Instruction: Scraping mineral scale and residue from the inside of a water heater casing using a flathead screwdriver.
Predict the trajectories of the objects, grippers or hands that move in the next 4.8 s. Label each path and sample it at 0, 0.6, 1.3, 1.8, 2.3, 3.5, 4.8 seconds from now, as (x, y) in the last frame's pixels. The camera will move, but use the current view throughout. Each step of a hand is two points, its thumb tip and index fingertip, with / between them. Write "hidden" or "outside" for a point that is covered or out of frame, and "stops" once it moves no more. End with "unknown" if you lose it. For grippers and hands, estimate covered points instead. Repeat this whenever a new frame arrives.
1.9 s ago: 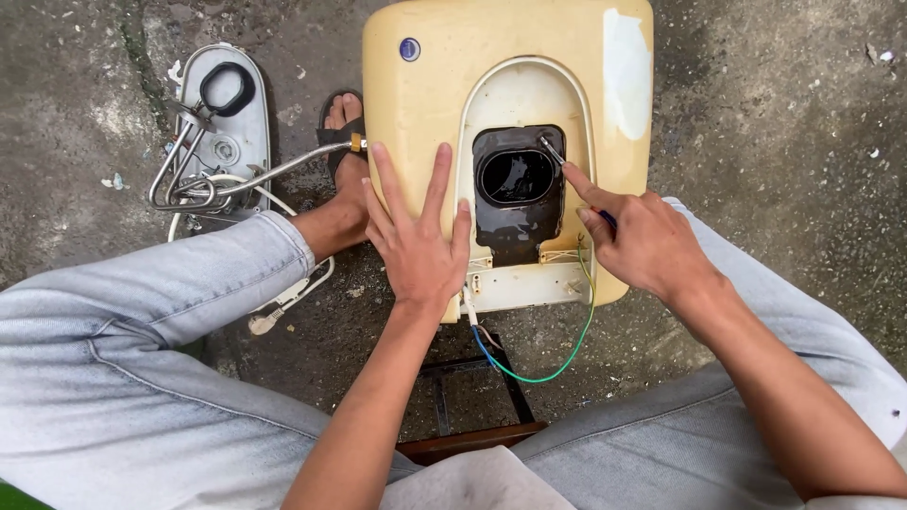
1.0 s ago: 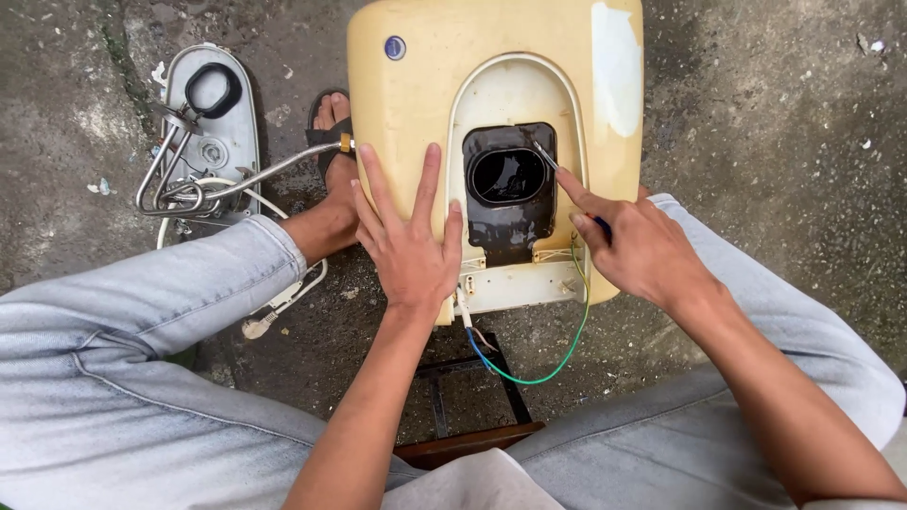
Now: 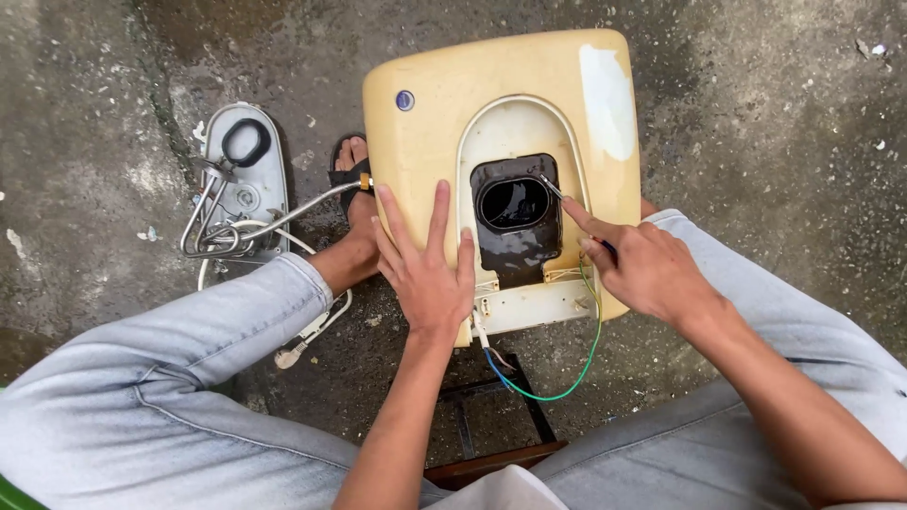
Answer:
flathead screwdriver with blue and orange handle: (592, 229) (596, 234) (593, 177) (563, 169) (592, 168) (612, 301) (606, 279)
right hand: (589, 243)/(572, 216) (599, 249)/(575, 203) (601, 194)/(571, 173) (568, 183)/(540, 167) (598, 191)/(564, 163) (608, 315)/(598, 273) (624, 291)/(581, 275)

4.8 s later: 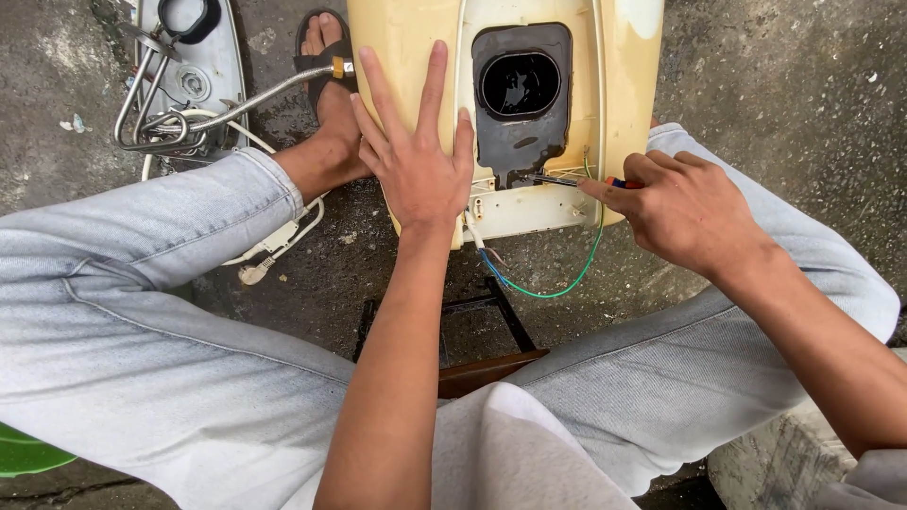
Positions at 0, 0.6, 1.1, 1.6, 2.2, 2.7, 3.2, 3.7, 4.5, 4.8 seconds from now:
flathead screwdriver with blue and orange handle: (612, 184) (608, 185) (592, 190) (602, 189) (598, 188) (595, 187) (577, 198) (585, 203) (564, 206) (548, 251)
right hand: (631, 196)/(585, 181) (629, 199)/(584, 177) (609, 207)/(567, 182) (624, 211)/(579, 181) (615, 209)/(573, 181) (617, 204)/(574, 181) (593, 227)/(550, 186) (605, 238)/(568, 194) (589, 240)/(554, 194) (548, 267)/(558, 225)

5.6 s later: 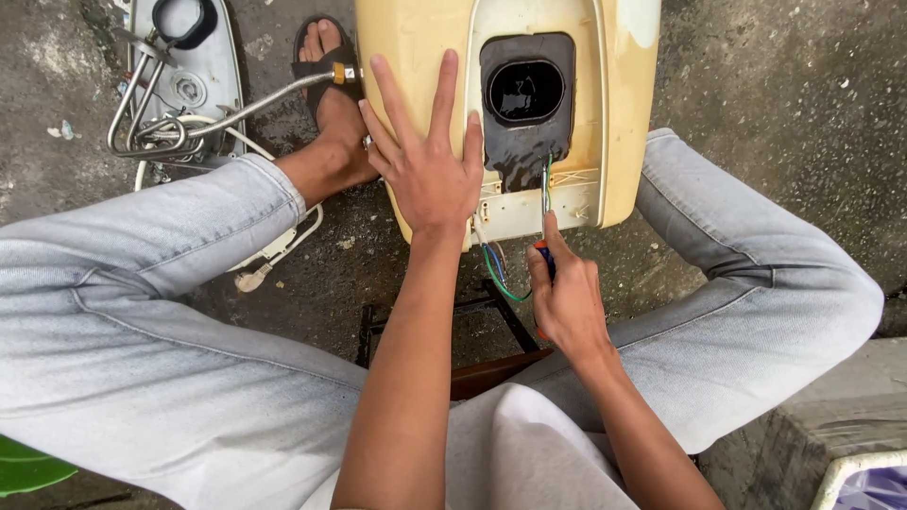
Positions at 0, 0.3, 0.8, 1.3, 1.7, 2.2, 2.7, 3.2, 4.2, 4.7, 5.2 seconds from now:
flathead screwdriver with blue and orange handle: (544, 244) (539, 256) (548, 249) (544, 259) (583, 243) (586, 243) (596, 242) (589, 248) (591, 247) (601, 248) (610, 248)
left hand: (470, 125)/(454, 59) (471, 122)/(455, 59) (469, 125)/(452, 61) (467, 124)/(452, 60) (470, 123)/(452, 58) (469, 122)/(453, 60) (494, 120)/(457, 63) (525, 165)/(529, 149) (525, 178)/(516, 166) (523, 165)/(512, 169) (541, 173)/(538, 170)
right hand: (537, 255)/(550, 218) (531, 268)/(541, 230) (540, 261)/(552, 219) (538, 272)/(546, 231) (586, 255)/(575, 219) (596, 253)/(577, 213) (590, 259)/(590, 208) (582, 266)/(569, 218) (591, 257)/(567, 217) (603, 257)/(577, 215) (629, 247)/(592, 214)

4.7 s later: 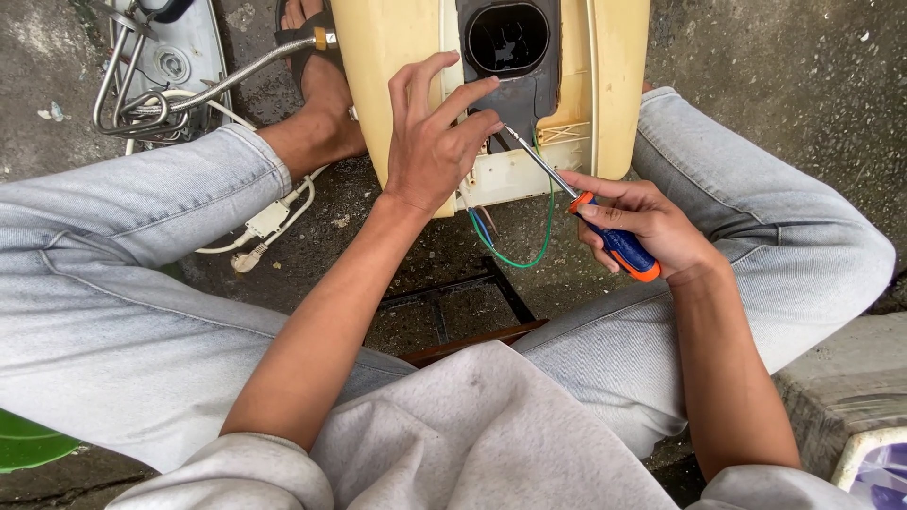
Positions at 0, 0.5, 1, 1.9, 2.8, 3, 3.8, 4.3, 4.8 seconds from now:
flathead screwdriver with blue and orange handle: (584, 204) (593, 203) (595, 210) (590, 191) (532, 183) (540, 179) (535, 187) (525, 184) (535, 181)
left hand: (501, 121)/(490, 126) (516, 125)/(513, 121) (518, 137)/(507, 135) (392, 56)/outside (444, 29)/outside (355, 36)/outside (366, 47)/outside (446, 27)/outside (386, 61)/outside
right hand: (586, 214)/(559, 172) (613, 200)/(573, 169) (614, 212)/(569, 178) (604, 191)/(569, 157) (533, 199)/(532, 148) (541, 195)/(546, 141) (529, 197)/(529, 163) (513, 194)/(518, 166) (538, 198)/(538, 152)

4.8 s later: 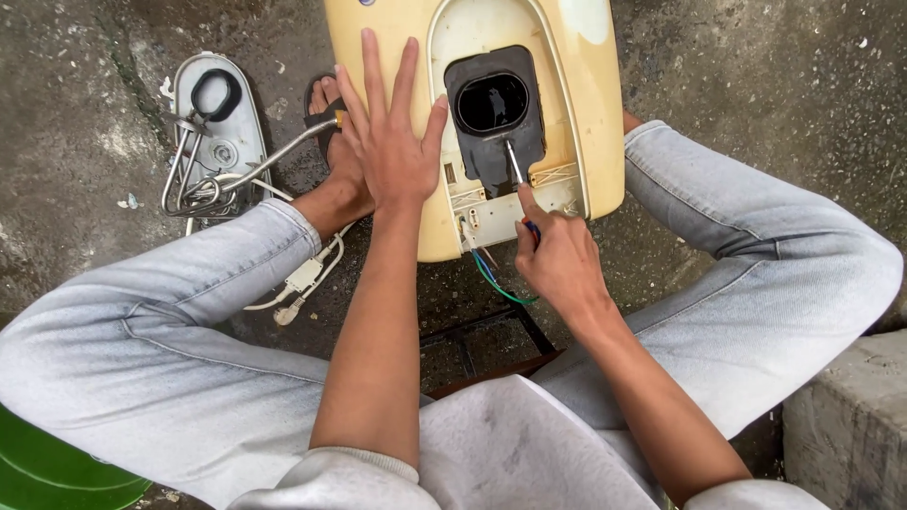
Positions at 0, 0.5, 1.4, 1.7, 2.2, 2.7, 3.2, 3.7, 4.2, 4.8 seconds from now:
flathead screwdriver with blue and orange handle: (529, 217) (519, 212) (524, 211) (514, 217) (524, 224) (512, 220) stops
left hand: (389, 129)/(338, 85) (434, 100)/(406, 41) (377, 125)/(372, 84) (435, 86)/(404, 30) (373, 119)/(333, 77) (434, 102)/(405, 44) (387, 127)/(334, 83) (440, 102)/(413, 46) (378, 126)/(329, 83) (388, 130)/(344, 84)
right hand: (533, 232)/(529, 191) (522, 233)/(519, 187) (521, 221)/(519, 184) (509, 230)/(509, 193) (528, 240)/(526, 198) (515, 238)/(512, 196) (522, 233)/(521, 186) (505, 238)/(506, 190) (511, 234)/(511, 191) (511, 233)/(520, 184)

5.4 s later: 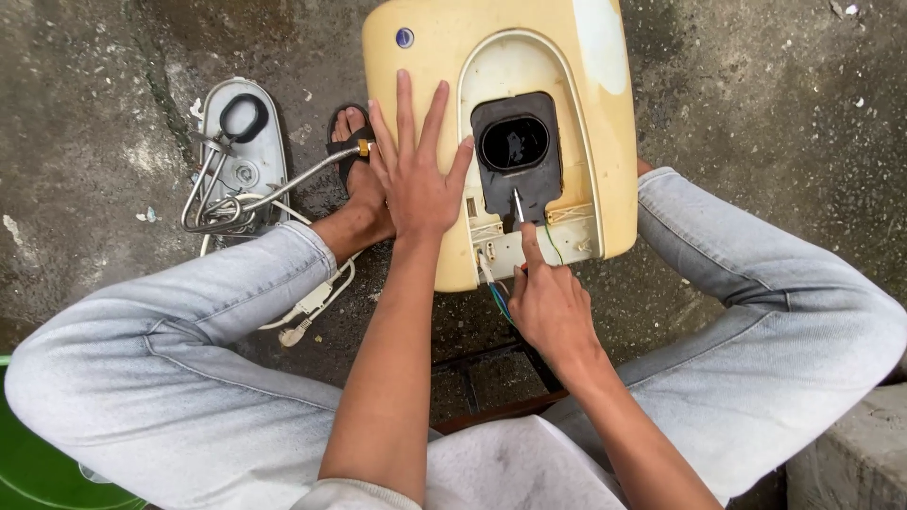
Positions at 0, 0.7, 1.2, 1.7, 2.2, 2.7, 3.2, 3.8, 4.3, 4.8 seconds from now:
left hand: (366, 154)/(363, 131) (472, 131)/(448, 78) (429, 191)/(378, 139) (456, 140)/(435, 83) (450, 145)/(428, 89) (460, 140)/(440, 86) (459, 142)/(435, 89) (468, 131)/(445, 81) (416, 153)/(369, 111) (470, 133)/(442, 82)
right hand: (527, 275)/(534, 227) (525, 260)/(538, 221) (524, 258)/(537, 217) (525, 272)/(539, 227) (523, 269)/(537, 219) (530, 254)/(544, 205) (539, 261)/(551, 210) (529, 254)/(545, 217) (535, 255)/(557, 216) (517, 252)/(551, 220)

